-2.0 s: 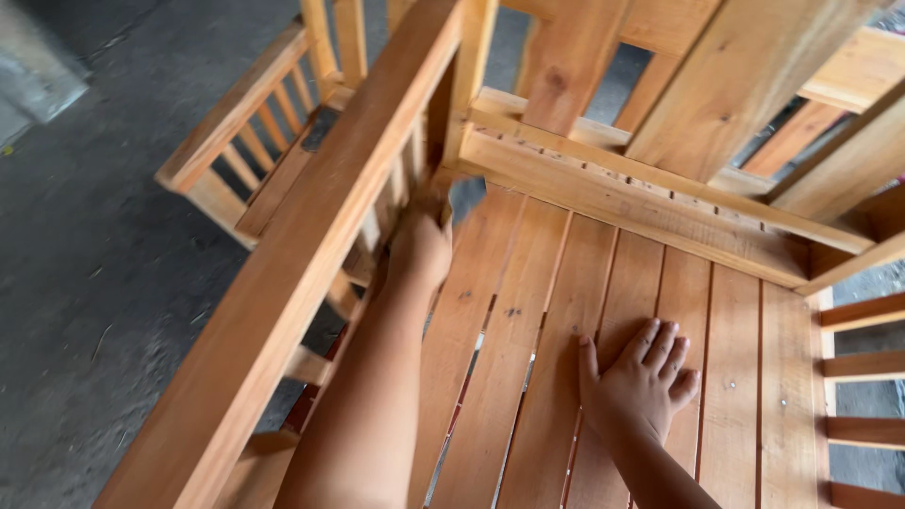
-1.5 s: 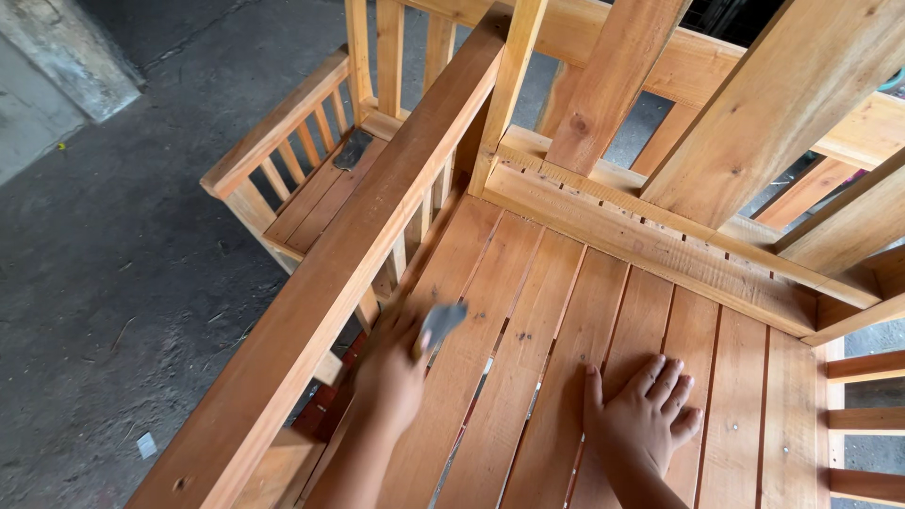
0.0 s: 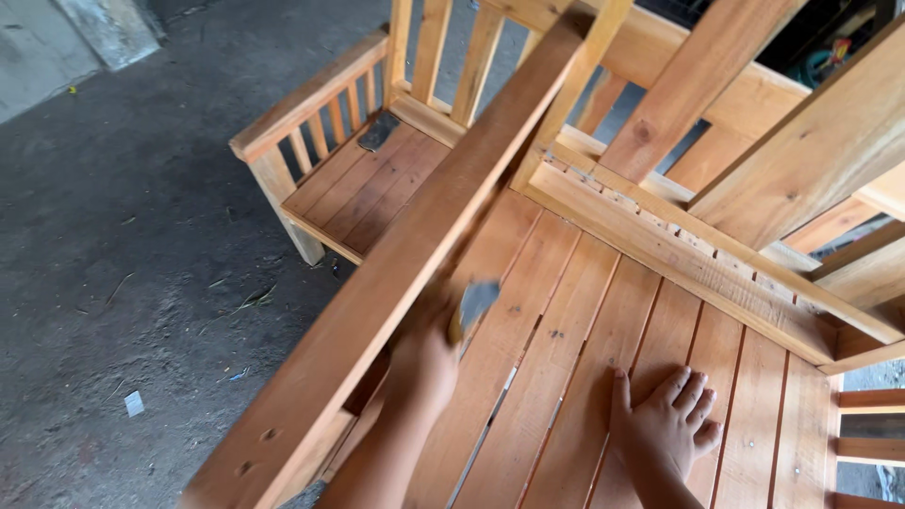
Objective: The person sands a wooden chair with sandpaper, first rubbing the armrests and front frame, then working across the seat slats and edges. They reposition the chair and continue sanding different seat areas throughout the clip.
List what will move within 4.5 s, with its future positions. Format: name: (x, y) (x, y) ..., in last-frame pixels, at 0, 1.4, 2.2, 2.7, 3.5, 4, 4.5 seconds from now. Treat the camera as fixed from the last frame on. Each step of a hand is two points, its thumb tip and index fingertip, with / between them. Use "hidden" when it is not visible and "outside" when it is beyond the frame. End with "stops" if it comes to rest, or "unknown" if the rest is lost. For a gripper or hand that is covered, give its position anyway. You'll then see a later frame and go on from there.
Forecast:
tan sandpaper sheet with gray grit side: (470, 308) (551, 261) (474, 358) (512, 300) (545, 239) stops
left hand: (454, 315)/(456, 306) (489, 409)/(479, 360) (437, 493)/(445, 455) (438, 505)/(446, 454) (454, 474)/(457, 457) (458, 469)/(460, 461) unknown
right hand: (619, 374)/(692, 368) (496, 253)/(501, 215) (410, 364)/(411, 324) (436, 302)/(452, 259) (461, 251)/(476, 214) (464, 252)/(477, 217) (465, 243)/(478, 219)

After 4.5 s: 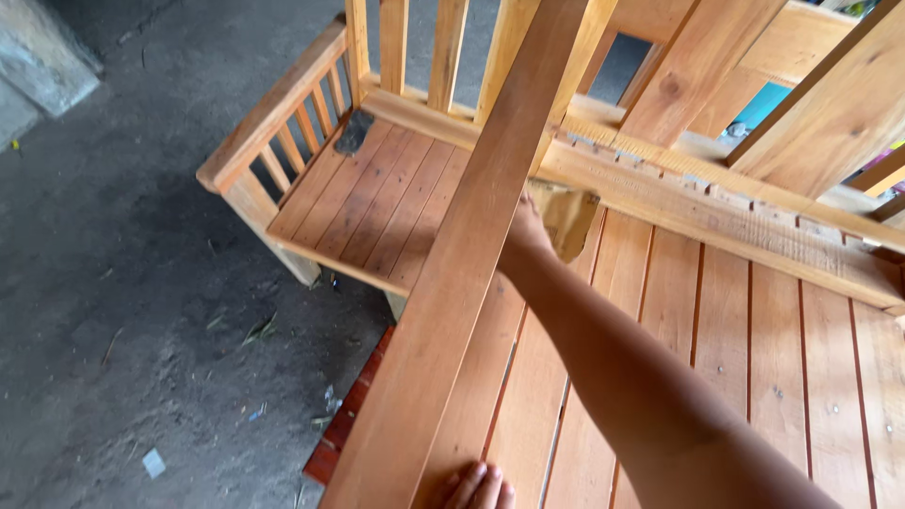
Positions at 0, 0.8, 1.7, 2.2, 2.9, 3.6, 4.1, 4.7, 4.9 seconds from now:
tan sandpaper sheet with gray grit side: (561, 219) (503, 360) (493, 377) (500, 365) (495, 349) (486, 374) (492, 364) (533, 502) (558, 487)
right hand: (473, 236)/(481, 207) (430, 382)/(433, 331) (431, 407)/(428, 354) (436, 391)/(429, 351) (433, 394)/(425, 348) (443, 405)/(427, 361) (445, 409)/(417, 373) outside outside

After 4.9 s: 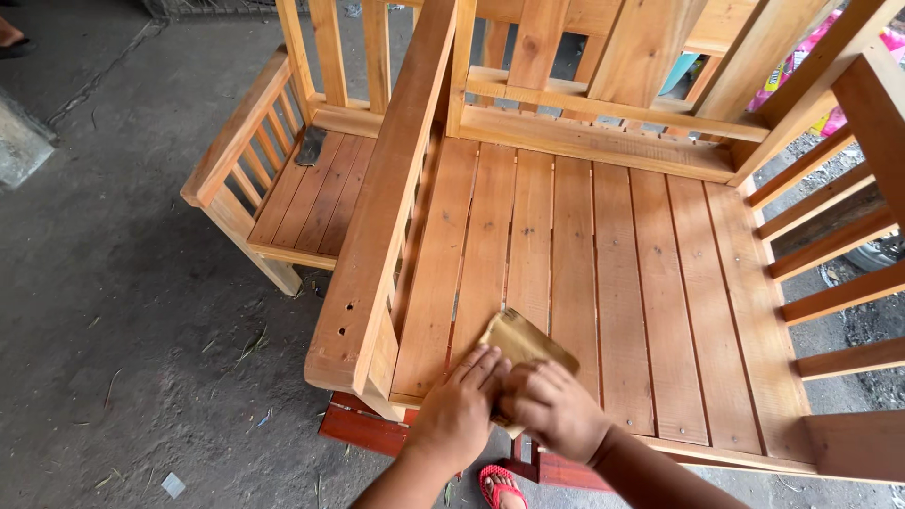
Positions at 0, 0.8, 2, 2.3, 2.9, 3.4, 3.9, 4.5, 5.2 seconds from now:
tan sandpaper sheet with gray grit side: (520, 353) (424, 297) (576, 235) (699, 334) (675, 269) (670, 258) (671, 257) (661, 230) (671, 268)
left hand: (495, 402)/(499, 356) (428, 338)/(402, 292) (592, 255)/(604, 232) (727, 392)/(742, 358) (713, 301)/(717, 275) (714, 280)/(706, 269) (707, 278)/(709, 263) (700, 266)/(700, 248) (712, 316)/(710, 294)
right hand: (511, 423)/(501, 400) (546, 288)/(543, 263) (659, 352)/(721, 339) (755, 397)/(753, 383) (692, 411)/(692, 392) (681, 415)/(691, 395) (675, 411)/(685, 392) (675, 413)/(693, 392) (746, 467)/(754, 420)

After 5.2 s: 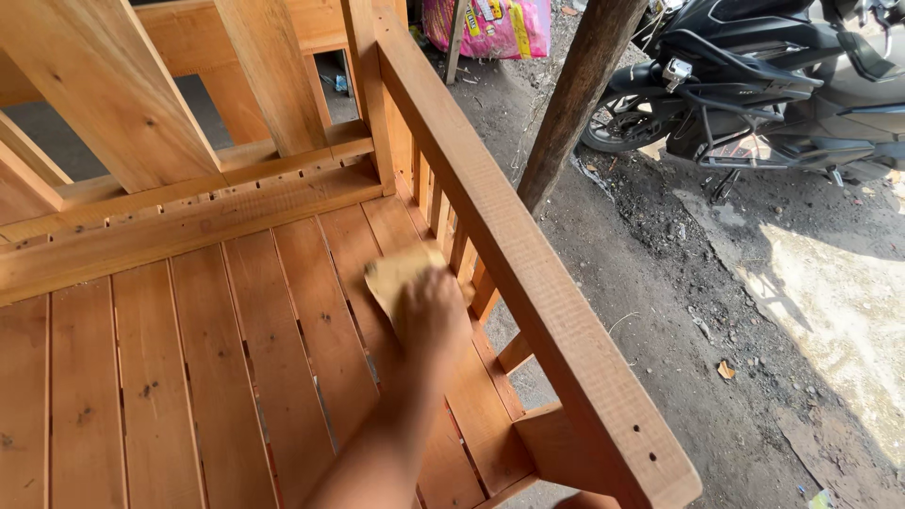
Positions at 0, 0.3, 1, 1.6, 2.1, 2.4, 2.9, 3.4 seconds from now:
tan sandpaper sheet with gray grit side: (407, 280) (430, 323) (429, 326) (430, 331) (394, 252) (431, 323) (439, 411) (526, 354)
left hand: (461, 308)/(454, 285) (479, 343)/(472, 316) (477, 345)/(477, 324) (479, 351)/(477, 326) (443, 270)/(435, 245) (471, 351)/(471, 317) (489, 429)/(491, 396) (541, 366)/(557, 364)
right hand: (526, 462)/(526, 398) (555, 472)/(554, 383) (554, 470)/(548, 392) (547, 454)/(550, 379) (554, 464)/(561, 399) (545, 446)/(557, 424) (567, 419)/(576, 393) (576, 407)/(583, 380)

